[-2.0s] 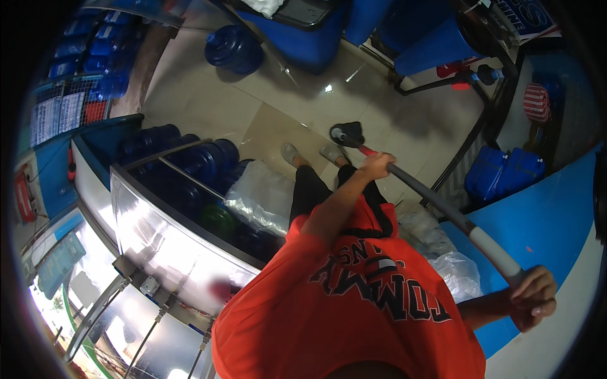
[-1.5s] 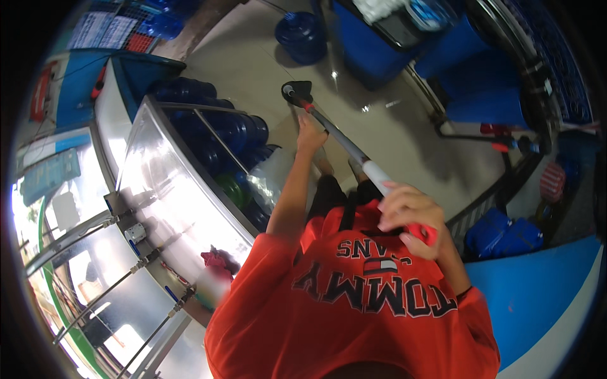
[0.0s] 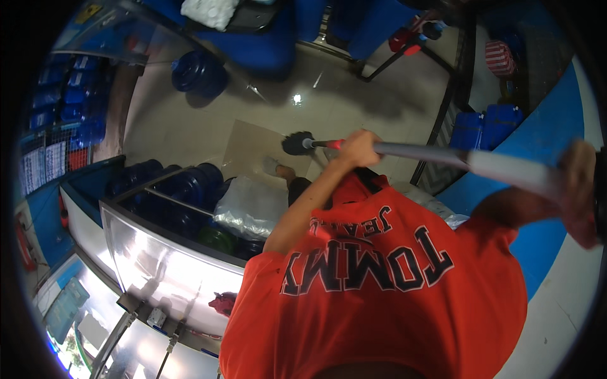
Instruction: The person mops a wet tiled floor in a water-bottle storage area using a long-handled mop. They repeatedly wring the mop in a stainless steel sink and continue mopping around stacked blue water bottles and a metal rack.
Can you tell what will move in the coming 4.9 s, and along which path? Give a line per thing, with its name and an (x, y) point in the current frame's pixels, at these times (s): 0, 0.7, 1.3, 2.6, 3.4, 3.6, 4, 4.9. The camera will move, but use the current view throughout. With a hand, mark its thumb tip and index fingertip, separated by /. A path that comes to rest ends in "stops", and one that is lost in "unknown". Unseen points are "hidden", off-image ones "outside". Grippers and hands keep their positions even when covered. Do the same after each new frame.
long-handled grey and red mop: (379, 148) (493, 192) (413, 135) (179, 186) (102, 191) (112, 177) (118, 169) (124, 161)
left hand: (380, 154)/(379, 150) (463, 183)/(461, 177) (390, 129)/(390, 120) (210, 167)/(194, 175) (108, 213)/(103, 210) (101, 207)/(96, 202) (130, 179)/(126, 186) (125, 196)/(125, 206)

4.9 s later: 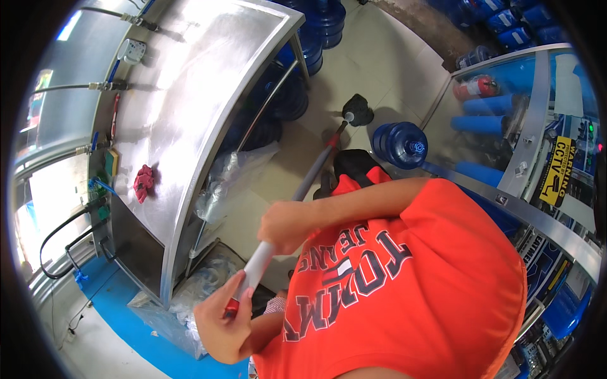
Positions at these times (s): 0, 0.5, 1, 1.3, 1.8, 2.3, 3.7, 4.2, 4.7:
long-handled grey and red mop: (313, 174) (333, 190) (385, 72) (422, 20) outside outside outside hidden outside
left hand: (249, 295)/(240, 275) (292, 300)/(282, 294) (369, 138)/(366, 118) (430, 55)/(434, 51) unknown
right hand: (282, 249)/(283, 242) (310, 261)/(309, 256) (349, 129)/(349, 123) (387, 53)/(394, 53) outside outside unknown

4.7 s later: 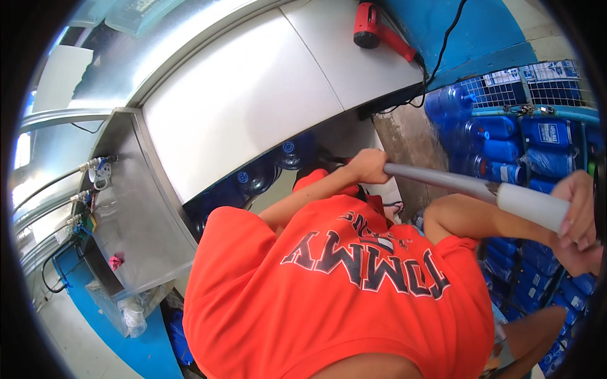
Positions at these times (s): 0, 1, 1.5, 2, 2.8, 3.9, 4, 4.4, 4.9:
long-handled grey and red mop: (391, 169) (342, 230) (263, 308) (230, 325) (193, 337) (166, 336) (164, 336) (159, 326) (146, 306)
left hand: (388, 174)/(389, 171) (365, 194)/(362, 188) (285, 262)/(284, 258) (239, 294)/(239, 295) (207, 320)/(207, 322) (185, 312)/(187, 315) (182, 311)/(185, 313) (181, 297)/(182, 296) (145, 301)/(150, 301)

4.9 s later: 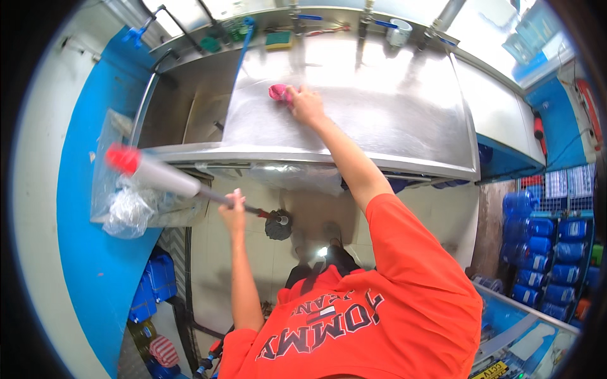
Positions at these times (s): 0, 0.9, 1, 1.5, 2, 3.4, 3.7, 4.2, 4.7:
long-handled grey and red mop: (226, 201) (224, 269) (221, 260) (216, 271) (201, 270) (245, 219) (181, 259) (152, 299) (132, 334)
red cleaning rag: (283, 94) (374, 67) (330, 66) (413, 116) (289, 120) (330, 90) stops
left hand: (237, 192)/(241, 200) (204, 268)/(210, 275) (205, 256)/(212, 262) (199, 271)/(206, 277) (183, 269)/(189, 276) (264, 203)/(264, 207) (198, 234)/(200, 244) (176, 280)/(178, 284) (153, 321)/(157, 322)
right hand: (290, 107)/(290, 90) (368, 74)/(373, 67) (329, 74)/(331, 66) (412, 115)/(418, 114) (285, 136)/(291, 120) outside/(437, 34) (155, 134)/(205, 157) (102, 275)/(113, 272) (87, 312)/(89, 306)

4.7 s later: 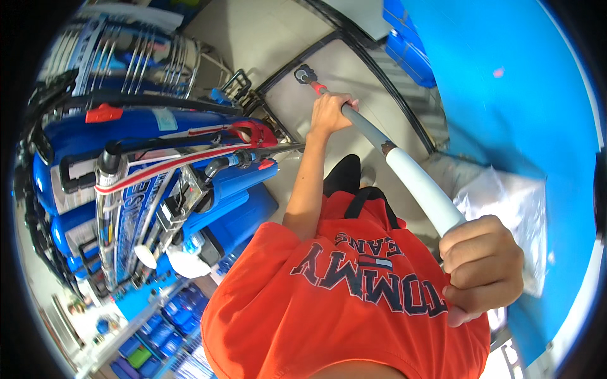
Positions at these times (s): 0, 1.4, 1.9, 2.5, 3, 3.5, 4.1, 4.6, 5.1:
long-handled grey and red mop: (348, 112) (289, 31) outside outside (373, 37) (369, 171) (429, 121) (405, 17) outside
left hand: (356, 105)/(349, 107) (312, 52)/(309, 56) outside (351, 6)/(349, 5) (385, 42)/(379, 37) (371, 175)/(366, 172) (429, 127)/(426, 124) (406, 37)/(404, 32) (378, 28)/(374, 25)
right hand: (435, 320)/(456, 287) outside unknown

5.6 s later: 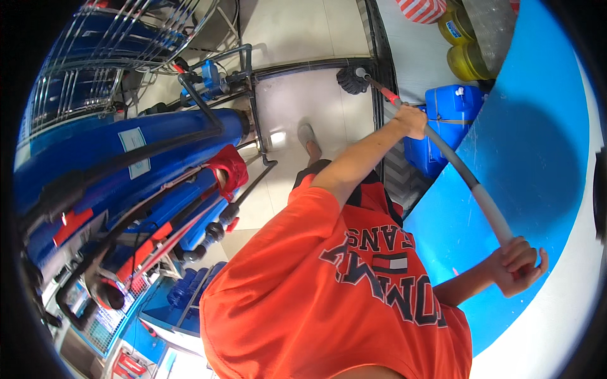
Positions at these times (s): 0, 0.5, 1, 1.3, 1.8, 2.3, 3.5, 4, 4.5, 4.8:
long-handled grey and red mop: (427, 130) (372, 108) (366, 126) (338, 107) (294, 78) (278, 10) outside outside outside outside
left hand: (415, 134)/(415, 127) (368, 119)/(371, 112) (363, 137)/(369, 129) (343, 117)/(350, 110) (315, 90)/(313, 91) (298, 36)/(297, 38) outside outside outside (392, 17)/(394, 17)
right hand: (535, 271)/(538, 251) (531, 208)/(528, 191) unknown

